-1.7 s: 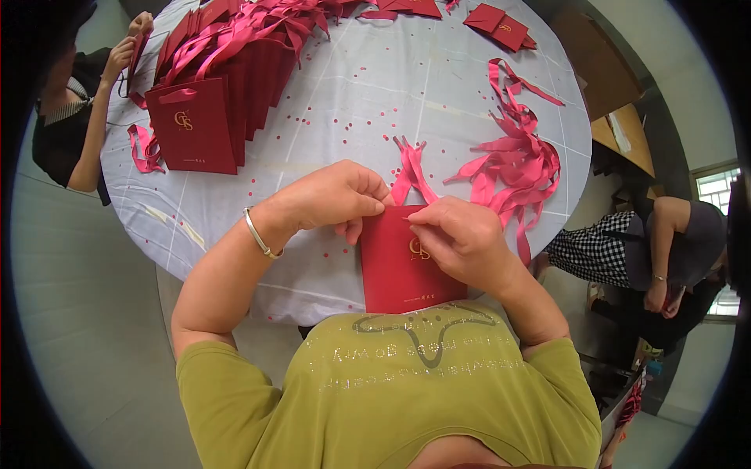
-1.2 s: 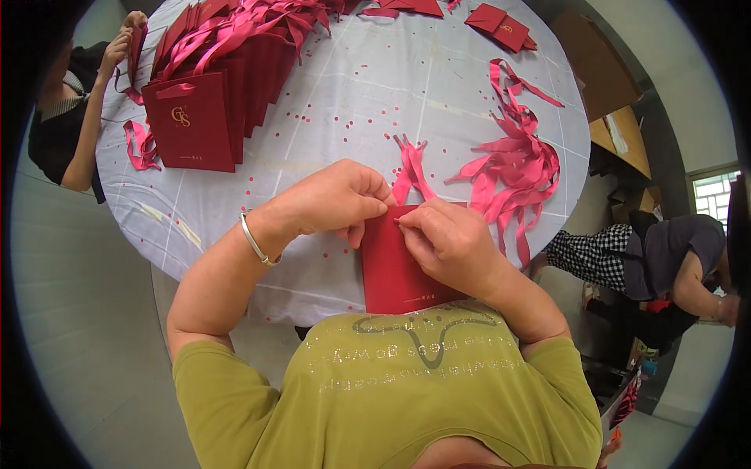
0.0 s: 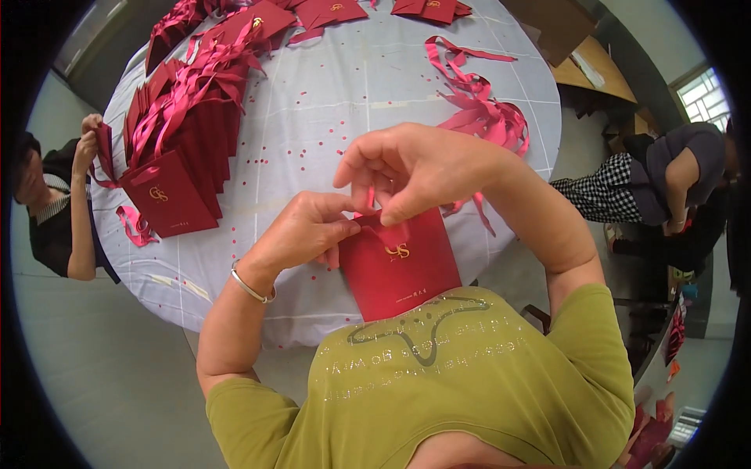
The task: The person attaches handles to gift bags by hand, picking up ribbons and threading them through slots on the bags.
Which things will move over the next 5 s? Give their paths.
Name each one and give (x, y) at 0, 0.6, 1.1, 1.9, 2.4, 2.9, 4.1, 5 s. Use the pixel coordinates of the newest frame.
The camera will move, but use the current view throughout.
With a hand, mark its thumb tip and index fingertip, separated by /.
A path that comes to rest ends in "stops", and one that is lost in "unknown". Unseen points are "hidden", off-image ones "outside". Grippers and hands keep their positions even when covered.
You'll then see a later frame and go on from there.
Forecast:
red paper gift bag: (400, 260) (400, 258) (399, 257) (403, 255) (403, 258) (403, 255) (370, 187) (179, 198)
pink satin ribbon: (381, 229) (388, 238) (377, 210) (388, 226) (389, 227) (381, 219) (366, 135) (139, 193)
left hand: (356, 225)/(369, 220) (356, 237)/(363, 233) (356, 237)/(365, 231) (357, 232)/(370, 231) (355, 242)/(362, 238) (359, 241)/(351, 221) (287, 143)/(321, 148) (327, 176)/(323, 171)
right hand: (384, 225)/(343, 191) (415, 202)/(395, 187) (397, 196)/(395, 201) (361, 225)/(354, 220) (354, 224)/(349, 203) (351, 132)/(360, 125) (401, 127)/(405, 126) (184, 168)/(185, 142)

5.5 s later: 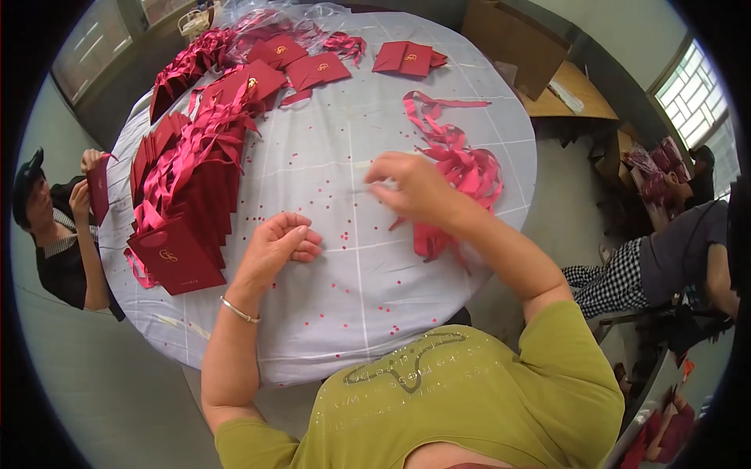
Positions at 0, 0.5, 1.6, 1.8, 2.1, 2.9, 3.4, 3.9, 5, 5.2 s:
red paper gift bag: (402, 57) (402, 57) (389, 55) (353, 56) (345, 196) (346, 302) (342, 305) (338, 306) stops
pink satin ribbon: hidden hidden hidden hidden hidden (406, 208) (393, 224) (363, 276) (346, 266) (352, 266)
left hand: (304, 226)/(309, 224) (305, 229)/(309, 227) (311, 234)/(316, 231) (306, 231)/(312, 227) (266, 200)/(275, 197) (337, 269)/(323, 265) (338, 268)/(322, 266) (336, 264)/(337, 264) (339, 269)/(349, 265) (340, 269)/(349, 267)
right hand: (374, 189)/(373, 180) (397, 135)/(398, 130) (381, 60)/(388, 58) (374, 71)/(378, 67) (388, 185)/(384, 177) (390, 272)/(387, 266) (396, 227)/(395, 219) (370, 282)/(367, 275) (358, 271)/(358, 265) (355, 274)/(356, 267)

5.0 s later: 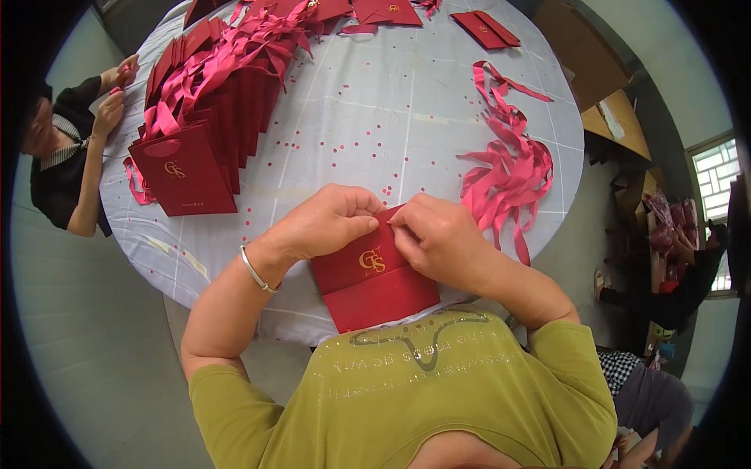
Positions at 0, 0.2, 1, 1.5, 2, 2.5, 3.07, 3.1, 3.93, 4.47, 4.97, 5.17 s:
red paper gift bag: (374, 271) (374, 272) (378, 272) (379, 273) (378, 273) (376, 272) (375, 271) (375, 271) (381, 269) (381, 270) (389, 272) (392, 273)
pink satin ribbon: (391, 223) (397, 225) (422, 232) (431, 233) (411, 233) (417, 228) (457, 237) (460, 238) (469, 207) (469, 210) (436, 232) (392, 201)
left hand: (377, 222)/(387, 221) (377, 222)/(386, 223) (386, 226)/(378, 218) (387, 230)/(377, 219) (382, 228)/(374, 221) (382, 228)/(387, 217) (383, 225)/(380, 218) (384, 225)/(381, 218) (357, 219)/(374, 212) (354, 231)/(373, 220) (347, 225)/(367, 220) (344, 231)/(366, 228)
right hand: (400, 231)/(402, 224) (394, 233)/(397, 226) (392, 205)/(388, 203) (389, 220)/(380, 218) (379, 153)/(377, 144) (444, 231)/(443, 223) (486, 251)/(473, 220) (491, 250)/(479, 219) (503, 186)/(514, 154) (487, 147)/(461, 140) (420, 192)/(409, 184) (401, 224)/(395, 214)

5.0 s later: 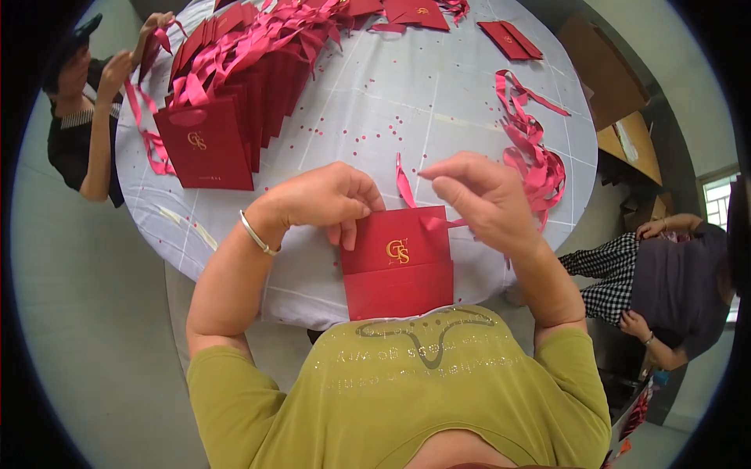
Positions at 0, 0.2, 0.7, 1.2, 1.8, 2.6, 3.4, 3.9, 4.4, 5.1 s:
pink satin ribbon: (449, 224) (411, 190) (408, 191) (409, 187) (408, 182) (423, 213) (436, 228) (437, 230) (411, 243) (405, 230)
left hand: (362, 212)/(381, 210) (359, 217)/(380, 217) (364, 219)/(369, 224) (365, 216)/(368, 221) (365, 218)/(371, 223) (378, 227)/(390, 219) (377, 229)/(382, 232) (372, 236)/(376, 236) (371, 238)/(377, 234) (373, 232)/(381, 228)
right hand: (437, 184)/(428, 176) (415, 214)/(411, 203) (402, 222)/(405, 214) (390, 228)/(396, 224) (382, 231)/(386, 229) (441, 221)/(423, 192) (402, 185)/(405, 190) (377, 225)/(369, 215) (385, 166)/(377, 160) (408, 144)/(417, 144)

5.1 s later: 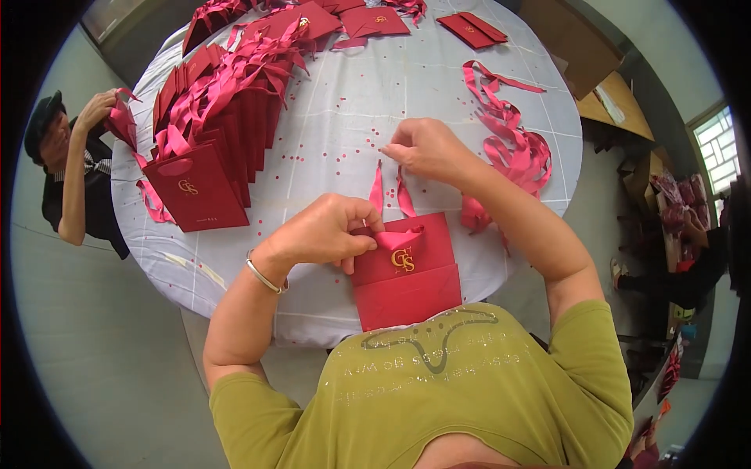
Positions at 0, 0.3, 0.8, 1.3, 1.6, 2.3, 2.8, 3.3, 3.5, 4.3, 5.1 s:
red paper gift bag: (406, 271) (406, 272) (407, 272) (407, 271) (410, 271) (414, 266) (413, 267) (413, 265) (414, 266) (415, 264) (386, 125)
pink satin ribbon: (398, 238) (398, 238) (399, 240) (401, 234) (399, 231) (399, 225) (398, 225) (400, 225) (402, 226) (399, 222) (337, 127)
left hand: (368, 246)/(374, 240) (370, 247)/(376, 240) (372, 247)/(378, 232) (372, 248)/(380, 236) (374, 246)/(383, 233) (372, 242)/(382, 223) (367, 230)/(375, 215) (364, 236)/(369, 218) (365, 238)/(371, 219) (370, 235)/(372, 223) (343, 162)/(336, 150)
right hand: (387, 154)/(397, 153) (391, 171)/(398, 170) (380, 166)/(380, 164) (380, 146)/(385, 147) (382, 144)/(384, 147) (384, 138)/(386, 136) (399, 124)/(401, 126) (406, 186)/(427, 179) (404, 203)/(425, 187) (405, 176)/(421, 181) (410, 90)/(397, 72)

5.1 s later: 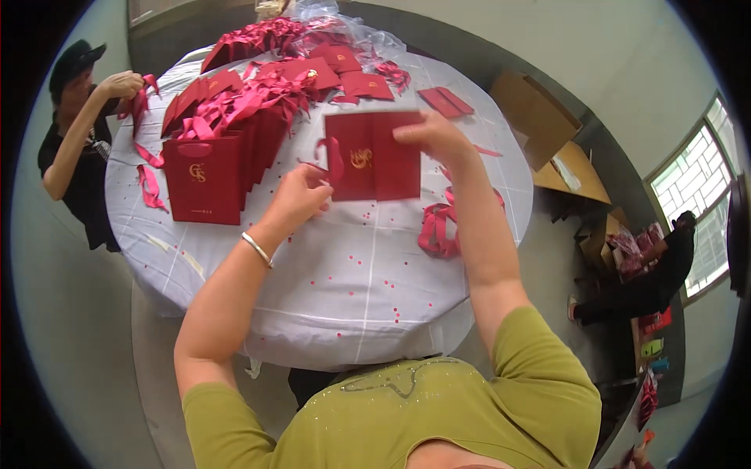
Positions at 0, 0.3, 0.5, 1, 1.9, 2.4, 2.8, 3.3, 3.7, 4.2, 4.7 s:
red paper gift bag: (373, 156) (365, 73) (369, 86) (379, 232) (364, 259) (368, 257) (374, 257) (375, 255) (372, 259) (373, 271) (372, 271)
pink satin ribbon: (332, 156) (327, 69) (326, 88) (345, 181) (344, 193) (329, 201) (352, 193) stops
pink satin ribbon: hidden hidden hidden hidden hidden (434, 211) (429, 230) (431, 225) (434, 210) (434, 195) (429, 189)
left hand: (329, 189)/(323, 180) (332, 193)/(327, 195) (321, 167)/(331, 189) (343, 203)/(336, 205) (334, 211)/(333, 203) (313, 184)/(313, 179) (348, 225)/(350, 215) (349, 232)/(352, 221) (349, 232)/(353, 214) (365, 235)/(363, 227) (367, 243)/(361, 236)
right hand: (394, 134)/(385, 122) (392, 55)/(384, 50) (389, 83)/(391, 72) (399, 267)/(382, 255) (347, 251)/(349, 216) (359, 232)/(356, 200) (432, 213)/(424, 203) (427, 196)/(425, 194) (412, 181)/(408, 175) (388, 219)/(386, 219) (392, 228)/(390, 220)

